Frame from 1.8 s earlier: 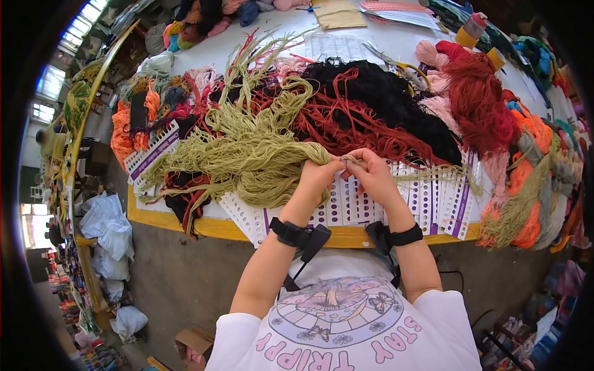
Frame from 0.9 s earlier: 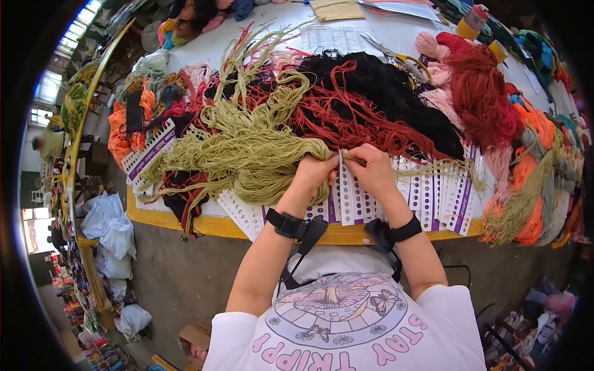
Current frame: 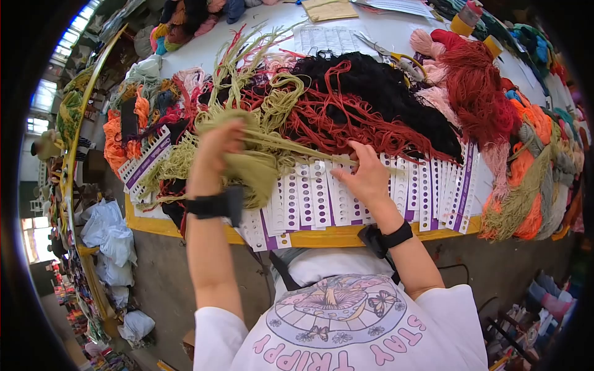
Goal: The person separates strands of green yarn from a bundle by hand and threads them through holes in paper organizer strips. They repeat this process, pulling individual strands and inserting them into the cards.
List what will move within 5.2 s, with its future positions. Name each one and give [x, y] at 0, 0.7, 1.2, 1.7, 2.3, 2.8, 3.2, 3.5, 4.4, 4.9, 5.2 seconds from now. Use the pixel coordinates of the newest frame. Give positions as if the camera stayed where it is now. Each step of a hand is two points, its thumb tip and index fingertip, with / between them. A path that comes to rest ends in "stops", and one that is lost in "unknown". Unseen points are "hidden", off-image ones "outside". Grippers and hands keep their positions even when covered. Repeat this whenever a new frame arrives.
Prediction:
green yarn bundle: [239, 148] [233, 163] [232, 162] [232, 162] [231, 161] [235, 161] [235, 157] [230, 150] [253, 158] stops
green yarn strand: hidden hidden hidden hidden hidden hidden [364, 144] [414, 158] [417, 177] stops
left hand: [239, 120]/[240, 122] [302, 150]/[328, 152] [283, 143]/[317, 149] [293, 151]/[312, 150] [292, 150]/[309, 151] [301, 155]/[315, 147] [174, 159]/[172, 148] [213, 145]/[225, 146] [342, 161]/[337, 162] [346, 159]/[347, 162] [333, 155]/[333, 154]
right hand: [338, 172]/[352, 143] [316, 167]/[310, 167] [332, 155]/[323, 160] [317, 170]/[314, 164] [326, 160]/[319, 157] [310, 164]/[308, 167] [468, 146]/[467, 149] [486, 150]/[474, 145] [359, 155]/[357, 159] [357, 164]/[359, 158] [359, 164]/[360, 158]

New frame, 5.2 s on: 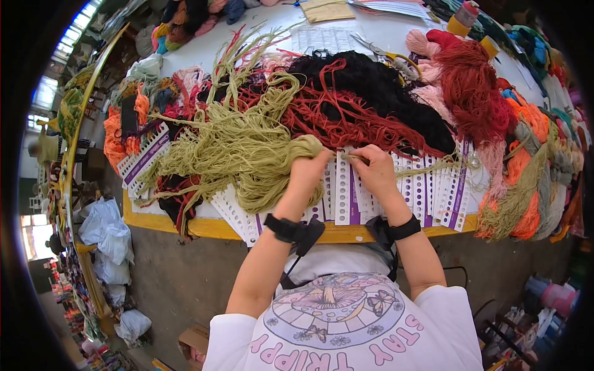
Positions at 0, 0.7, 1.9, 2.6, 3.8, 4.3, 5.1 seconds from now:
green yarn bundle: [249, 153] [240, 146] [225, 156] [227, 154] [227, 154] [229, 154] [236, 149]
green yarn strand: [407, 172] [309, 148] hidden hidden hidden hidden hidden
left hand: [327, 151]/[327, 151] [222, 115]/[226, 120] [290, 143]/[314, 146] [299, 153]/[314, 142] [284, 146]/[312, 147] [298, 156]/[310, 146] [290, 127]/[303, 125]
right hand: [352, 159]/[354, 154] [342, 169]/[357, 142] [326, 156]/[316, 159] [307, 157]/[306, 161] [317, 156]/[315, 159] [310, 163]/[309, 164] [423, 137]/[409, 136]

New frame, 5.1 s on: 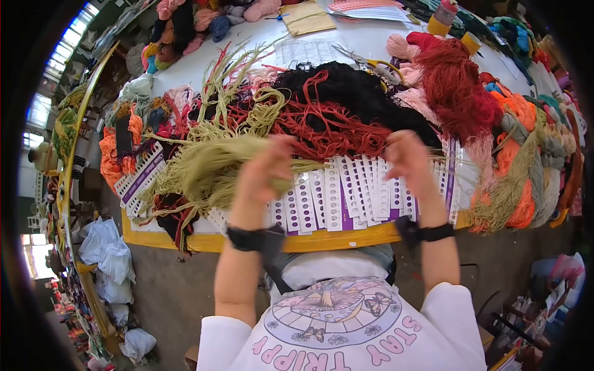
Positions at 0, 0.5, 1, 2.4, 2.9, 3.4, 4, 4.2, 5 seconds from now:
green yarn bundle: [227, 165] [246, 167] [248, 170] [229, 161] [237, 141] [234, 157] [234, 168] stops
green yarn strand: [434, 160] [406, 172] [405, 174] [298, 159] hidden hidden hidden hidden hidden
left hand: [276, 141]/[289, 138] [337, 167]/[337, 164] [336, 172]/[333, 176] [187, 130]/[192, 132] [305, 120]/[332, 127] [295, 138]/[322, 144] [302, 151]/[326, 153] [295, 152]/[314, 153] [305, 161]/[313, 158]
right hand: [404, 139]/[391, 140] [350, 162]/[349, 163] [350, 160]/[350, 160] [338, 173]/[350, 157] [320, 140]/[317, 141] [331, 150]/[325, 154] [318, 171]/[316, 172] [327, 166]/[323, 167] [323, 174]/[319, 171]

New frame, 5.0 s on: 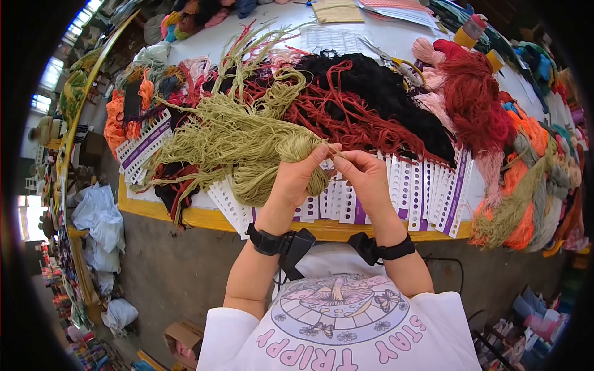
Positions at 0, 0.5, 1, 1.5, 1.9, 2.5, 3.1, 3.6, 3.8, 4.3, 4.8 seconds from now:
green yarn bundle: [246, 144] [247, 143] [234, 141] [271, 146] [270, 147] [265, 146] [263, 144] [254, 138] [241, 137] [264, 144] [258, 144]
green yarn strand: hidden hidden [412, 145] [427, 170] [428, 169] [425, 172] [420, 173] [336, 147] [322, 148] hidden hidden
left hand: [322, 145]/[330, 143] [330, 151]/[333, 147] [135, 150]/[137, 143] [376, 159]/[376, 159] [362, 158]/[360, 159] [357, 157]/[359, 160] [337, 146]/[341, 149] [291, 115]/[292, 120] [194, 100]/[198, 105] [346, 135]/[366, 143] [323, 132]/[352, 143]
right hand: [338, 161]/[334, 157] [341, 158]/[337, 158] [514, 180]/[514, 177] [387, 154]/[371, 153] [378, 152]/[374, 155] [372, 159]/[373, 156] [368, 160]/[371, 157] [365, 160]/[374, 149] [366, 161]/[373, 149] [354, 160]/[348, 157] [368, 155]/[360, 158]

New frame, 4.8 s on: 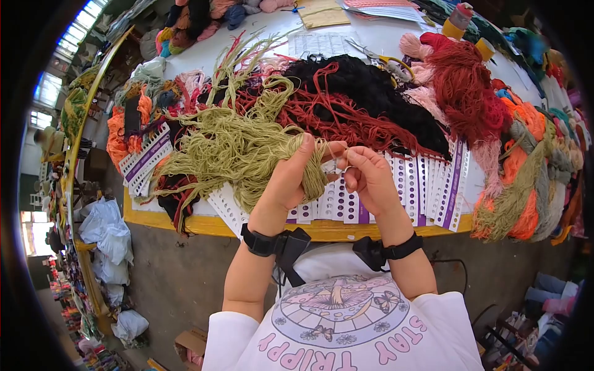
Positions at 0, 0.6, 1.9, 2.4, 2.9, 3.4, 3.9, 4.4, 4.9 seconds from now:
green yarn bundle: [246, 150] [251, 151] [251, 149] [251, 149] [239, 155] [272, 148] [269, 151] [269, 152] [268, 147]
green yarn strand: hidden hidden hidden hidden [403, 153] [426, 165] [429, 170] [427, 169] [423, 169]
white and purple organizer card: hidden hidden hidden hidden hidden hidden [361, 191] [374, 188] [373, 188]
left hand: [306, 134]/[338, 142] [321, 142]/[343, 141] [315, 142]/[338, 144] [326, 153]/[330, 150] [162, 153]/[167, 140] [373, 157]/[375, 154] [362, 159]/[359, 159] [361, 155]/[364, 162] [342, 142]/[346, 144]
right hand: [353, 152]/[346, 156] [340, 154]/[337, 156] [348, 151]/[341, 151] [339, 157]/[337, 159] [502, 163]/[503, 165] [390, 151]/[372, 151] [378, 153]/[376, 154] [375, 157]/[376, 154] [375, 157]/[378, 155]

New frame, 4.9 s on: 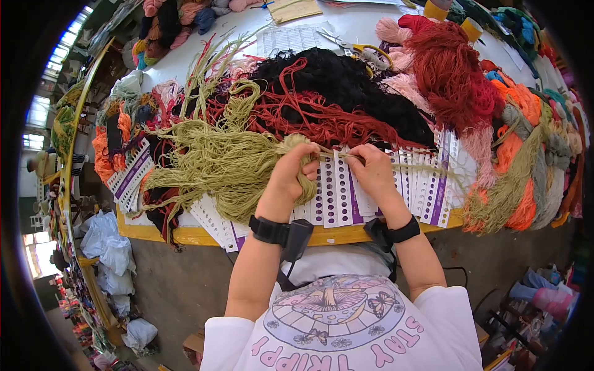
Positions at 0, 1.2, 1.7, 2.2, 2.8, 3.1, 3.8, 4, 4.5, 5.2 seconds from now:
green yarn bundle: [234, 160] [213, 169] [209, 171] [214, 167] [215, 168] [215, 168] [217, 158] [215, 154] [244, 161] [245, 161]
green yarn strand: hidden hidden hidden hidden hidden hidden [404, 149] [410, 154] [425, 169] [421, 172]
left hand: [311, 145]/[315, 147] [288, 145]/[321, 150] [271, 142]/[308, 149] [280, 148]/[313, 149] [282, 149]/[315, 150] [295, 155]/[312, 151] [126, 181]/[130, 173] [154, 151]/[159, 154] [345, 159]/[345, 154] [344, 153]/[344, 156]
right hand: [349, 157]/[353, 154] [306, 165]/[302, 163] [326, 157]/[318, 159] [303, 166]/[301, 166] [303, 168]/[301, 169] [308, 166]/[306, 167] [526, 175]/[528, 178] [520, 150]/[515, 147] [361, 159]/[359, 156] [360, 155]/[360, 150]

